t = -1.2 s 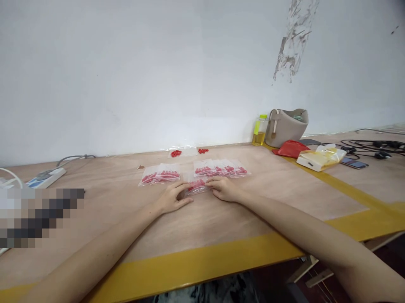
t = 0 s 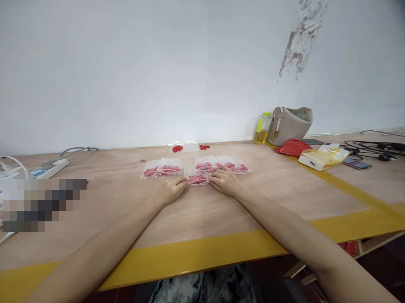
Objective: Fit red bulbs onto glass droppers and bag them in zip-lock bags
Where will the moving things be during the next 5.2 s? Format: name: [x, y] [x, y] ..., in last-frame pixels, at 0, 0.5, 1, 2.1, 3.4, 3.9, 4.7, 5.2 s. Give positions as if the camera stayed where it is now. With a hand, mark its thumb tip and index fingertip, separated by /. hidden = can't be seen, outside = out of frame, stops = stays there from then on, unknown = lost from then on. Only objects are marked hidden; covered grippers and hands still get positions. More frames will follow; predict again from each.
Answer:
small stack of bagged red droppers: [197, 178] [196, 177] [196, 176] [195, 178] [193, 181] [175, 168] [178, 169] [178, 169]
fanned pile of bagged red droppers: [161, 170] [161, 170] [161, 170] [161, 170] [161, 170] [156, 169] [149, 171] [149, 171]
left hand: [186, 184]/[188, 185] [186, 182]/[186, 186] [189, 183]/[192, 181] [192, 183]/[194, 183] [188, 192]/[184, 186] [196, 175]/[199, 171] [194, 187]/[195, 173] [201, 184]/[202, 179]
right hand: [210, 180]/[209, 182] [211, 177]/[211, 181] [206, 178]/[208, 182] [203, 180]/[203, 183] [206, 183]/[209, 183] [213, 168]/[210, 168] [217, 179]/[207, 176] [217, 176]/[215, 177]

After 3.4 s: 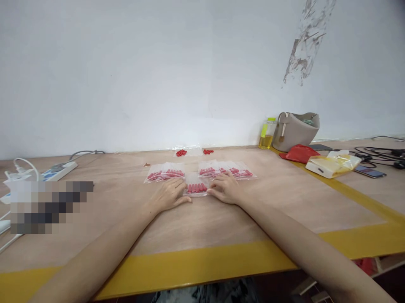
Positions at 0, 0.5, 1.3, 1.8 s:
small stack of bagged red droppers: [196, 187] [179, 172] [182, 174] [182, 174]
fanned pile of bagged red droppers: [165, 173] [160, 174] [154, 175] [154, 175]
left hand: [191, 197]/[187, 191] [199, 180]/[203, 176] [197, 192]/[198, 178] [205, 190]/[205, 184]
right hand: [210, 188]/[212, 188] [217, 173]/[214, 173] [221, 185]/[211, 182] [221, 182]/[219, 183]

